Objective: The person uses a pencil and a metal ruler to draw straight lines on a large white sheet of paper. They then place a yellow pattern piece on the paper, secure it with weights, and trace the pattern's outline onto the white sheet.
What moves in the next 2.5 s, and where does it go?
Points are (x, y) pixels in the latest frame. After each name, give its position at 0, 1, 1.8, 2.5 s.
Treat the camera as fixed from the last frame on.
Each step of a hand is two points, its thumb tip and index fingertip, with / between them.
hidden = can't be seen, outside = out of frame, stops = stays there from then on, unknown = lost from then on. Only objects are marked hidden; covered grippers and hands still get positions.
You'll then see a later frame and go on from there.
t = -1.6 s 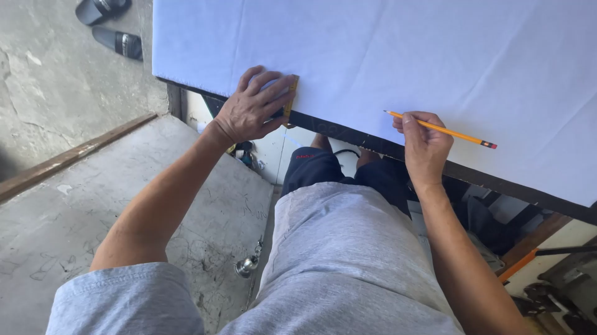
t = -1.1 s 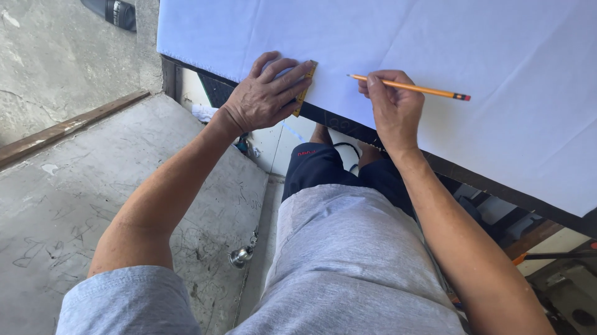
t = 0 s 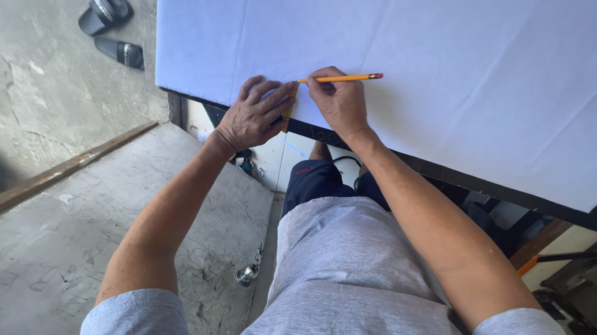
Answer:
yellow pencil: (340, 78) outside (575, 306) (534, 279)
yellow and white measuring tape: (289, 106) (490, 251) (530, 266) (518, 268)
left hand: (289, 120)/(296, 99) (415, 171)/(418, 172) (578, 268)/(580, 249) (544, 240)/(559, 238)
right hand: (311, 80)/(310, 81) (537, 326)/(528, 319) (573, 307)/(574, 305) (522, 278)/(528, 277)

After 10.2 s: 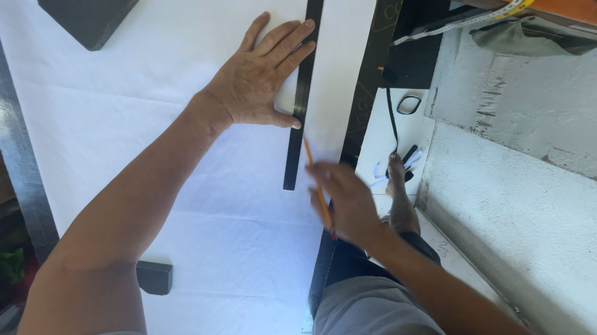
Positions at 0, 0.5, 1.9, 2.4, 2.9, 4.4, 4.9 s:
yellow pencil: (319, 186) (424, 147) (384, 74) (369, 133) (354, 216) (344, 211) (342, 209)
dark metal ruler: (303, 84) (312, 78) (313, 77) (309, 77) (304, 97) (279, 250) (280, 248)
left hand: (298, 128)/(315, 42) (303, 125)/(317, 41) (302, 125)/(317, 40) (302, 127)/(317, 42) (300, 129)/(313, 46) (279, 256)/(288, 209) (278, 256)/(291, 207)
right hand: (311, 188)/(307, 168) (445, 168)/(411, 136) (371, 63)/(366, 49) (358, 134)/(355, 120) (351, 217)/(343, 207) (339, 212)/(335, 199) (338, 209)/(334, 197)

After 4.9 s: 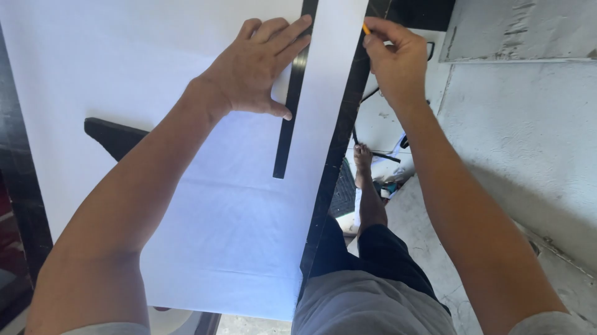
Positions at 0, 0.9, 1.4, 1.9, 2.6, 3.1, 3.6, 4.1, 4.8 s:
yellow pencil: (374, 39) (375, 44) (361, 90) (339, 196) (359, 19) (317, 170) (380, 215) (390, 224) (318, 222)
dark metal ruler: (297, 74) (299, 67) (296, 75) (296, 82) (297, 75) (296, 81) (272, 150) (272, 203) (272, 201)
left hand: (289, 117)/(310, 38) (289, 116)/(311, 37) (288, 119)/(310, 39) (289, 120)/(309, 40) (289, 118)/(310, 43) (288, 121)/(309, 42) (268, 168)/(286, 98) (269, 237)/(282, 183) (267, 235)/(283, 181)
right hand: (370, 38)/(366, 20) (372, 40)/(365, 25) (358, 92)/(353, 77) (338, 199)/(329, 187) (368, 37)/(365, 21) (319, 189)/(315, 176) (393, 236)/(386, 222) (401, 240)/(398, 227) (326, 243)/(325, 230)

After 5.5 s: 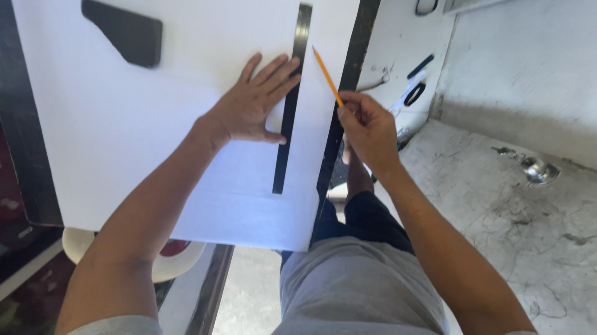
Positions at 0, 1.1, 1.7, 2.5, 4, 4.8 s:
yellow pencil: (333, 87) (319, 115) (362, 152) (345, 130) outside outside
dark metal ruler: (291, 99) (291, 98) (288, 110) (290, 105) outside outside
left hand: (287, 142)/(303, 74) (285, 143)/(300, 76) (286, 146)/(302, 79) (288, 145)/(301, 80) outside outside
right hand: (341, 110)/(340, 97) (326, 139)/(324, 128) (372, 165)/(369, 155) (337, 127)/(335, 120) outside outside

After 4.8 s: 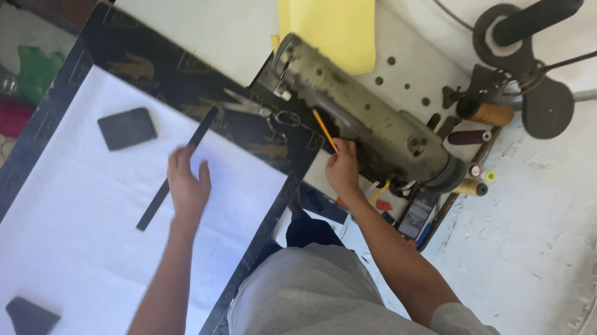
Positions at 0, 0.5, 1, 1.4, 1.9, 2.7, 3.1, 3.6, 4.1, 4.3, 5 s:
dark metal ruler: (178, 167) (179, 164) (179, 164) (179, 164) (179, 164) (179, 164) (182, 164) (151, 167) (130, 176) stops
yellow paper pattern piece: (326, 30) outside outside (190, 238) (189, 273) (161, 275) (162, 272) (155, 274) (152, 265) (150, 264) (151, 260)
square black weight: (127, 128) (127, 128) (127, 128) (127, 128) (127, 128) (127, 128) (127, 128) (127, 128) (120, 123) (114, 111) (114, 111)
right hand: (332, 156)/(333, 141) outside (230, 3)/(237, 10) (197, 304)/(177, 294) (214, 243)/(201, 217) (194, 193)/(205, 183) (196, 161)/(188, 147) (167, 145)/(161, 136) (136, 136)/(114, 113) (138, 164)/(108, 149) (220, 202)/(202, 178)

